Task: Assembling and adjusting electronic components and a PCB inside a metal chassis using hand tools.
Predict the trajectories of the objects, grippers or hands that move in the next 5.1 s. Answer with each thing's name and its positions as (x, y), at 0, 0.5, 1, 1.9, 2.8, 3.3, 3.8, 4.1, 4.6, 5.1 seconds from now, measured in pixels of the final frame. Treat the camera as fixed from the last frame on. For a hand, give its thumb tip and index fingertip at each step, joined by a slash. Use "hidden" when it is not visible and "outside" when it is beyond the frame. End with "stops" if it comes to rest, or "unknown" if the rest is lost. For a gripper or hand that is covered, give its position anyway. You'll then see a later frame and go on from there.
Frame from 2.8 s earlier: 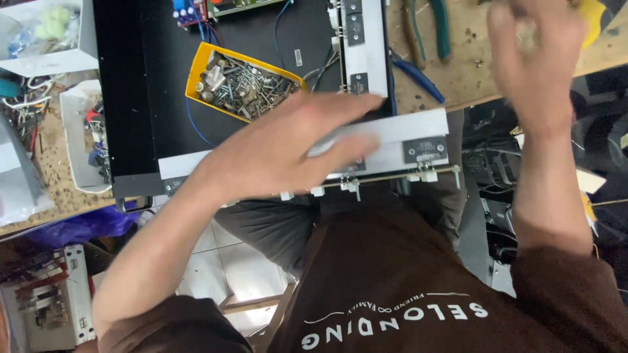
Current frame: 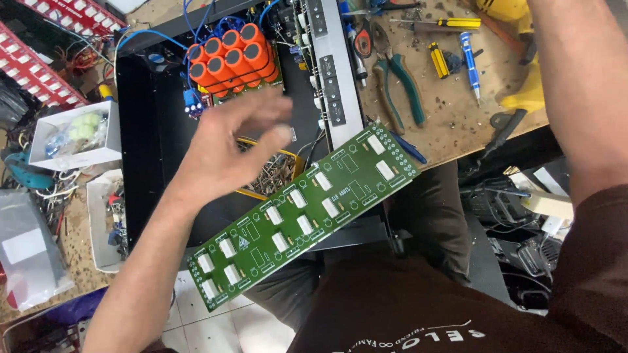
long green circuit board with aluminium heatsink: (302, 214) (302, 214) (302, 214) (282, 217) (317, 207) (319, 208) (286, 207) (284, 219) (279, 224) (279, 215)
small beige circuit board with capacitors: hidden (324, 134) (316, 129) (356, 166) (366, 150) (365, 149) (343, 160) (345, 164) (336, 168) (335, 169)
left hand: (286, 134)/(285, 98) (305, 146)/(311, 139) (281, 150)/(298, 142) (318, 226)/(315, 180) (325, 205)/(311, 152) (322, 205)/(311, 163) (293, 208)/(303, 189) (284, 221)/(291, 198) (278, 223)/(277, 205) (273, 219)/(276, 205)

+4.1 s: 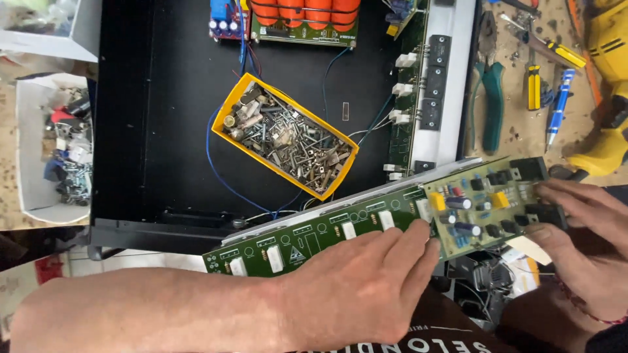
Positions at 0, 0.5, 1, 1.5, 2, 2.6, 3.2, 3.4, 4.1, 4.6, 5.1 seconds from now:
long green circuit board with aluminium heatsink: (363, 235) (350, 237) (354, 227) (376, 257) (361, 249) (356, 241) (366, 244) (363, 245) (368, 258) (401, 280) (459, 308)
small beige circuit board with capacitors: (489, 204) (479, 207) (479, 208) (486, 211) (490, 212) (487, 202) (493, 200) (491, 199) (497, 209) (511, 233) (536, 243)
left hand: (415, 269)/(431, 239) (409, 271)/(411, 244) (392, 257)/(401, 240) (402, 227)/(436, 176) (429, 205)/(447, 176) (435, 195)/(439, 185) (440, 190)/(432, 190) (430, 203)/(444, 176) (433, 196)/(453, 175) (443, 217)/(472, 162) (503, 310)/(516, 205)
right hand: (527, 222)/(539, 189) (524, 224)/(540, 191) (520, 225)/(538, 194) (525, 223)/(543, 198) (524, 222)/(541, 198) (513, 242)/(560, 203) (445, 232)/(452, 221) (442, 237)/(450, 222) (443, 234)/(443, 243) (592, 267)/outside (544, 265)/(606, 231)

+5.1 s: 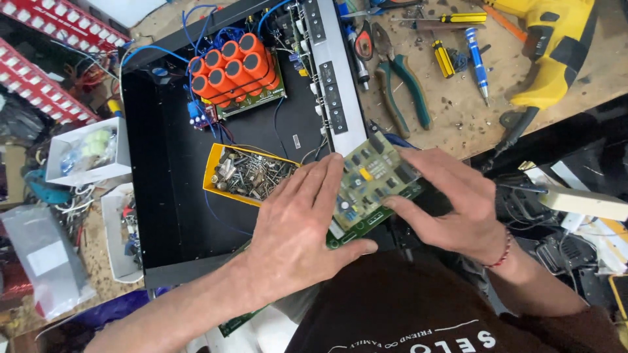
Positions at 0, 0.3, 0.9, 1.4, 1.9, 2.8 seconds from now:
long green circuit board with aluminium heatsink: (316, 245) (326, 235) (338, 239) (325, 248) (312, 247) (307, 253)
small beige circuit board with capacitors: (368, 181) (378, 176) (390, 171) (382, 178) (370, 184) (373, 185)
left hand: (376, 244)/(339, 159) (384, 218)/(345, 149) (406, 206)/(366, 126) (400, 200)/(367, 140) (364, 234)/(335, 165) (364, 228)/(330, 169)
right hand: (387, 197)/(406, 154) (395, 189)/(415, 149) (404, 190)/(417, 150) (426, 136)/(405, 129) (375, 135)/(379, 146) (390, 143)/(388, 138)

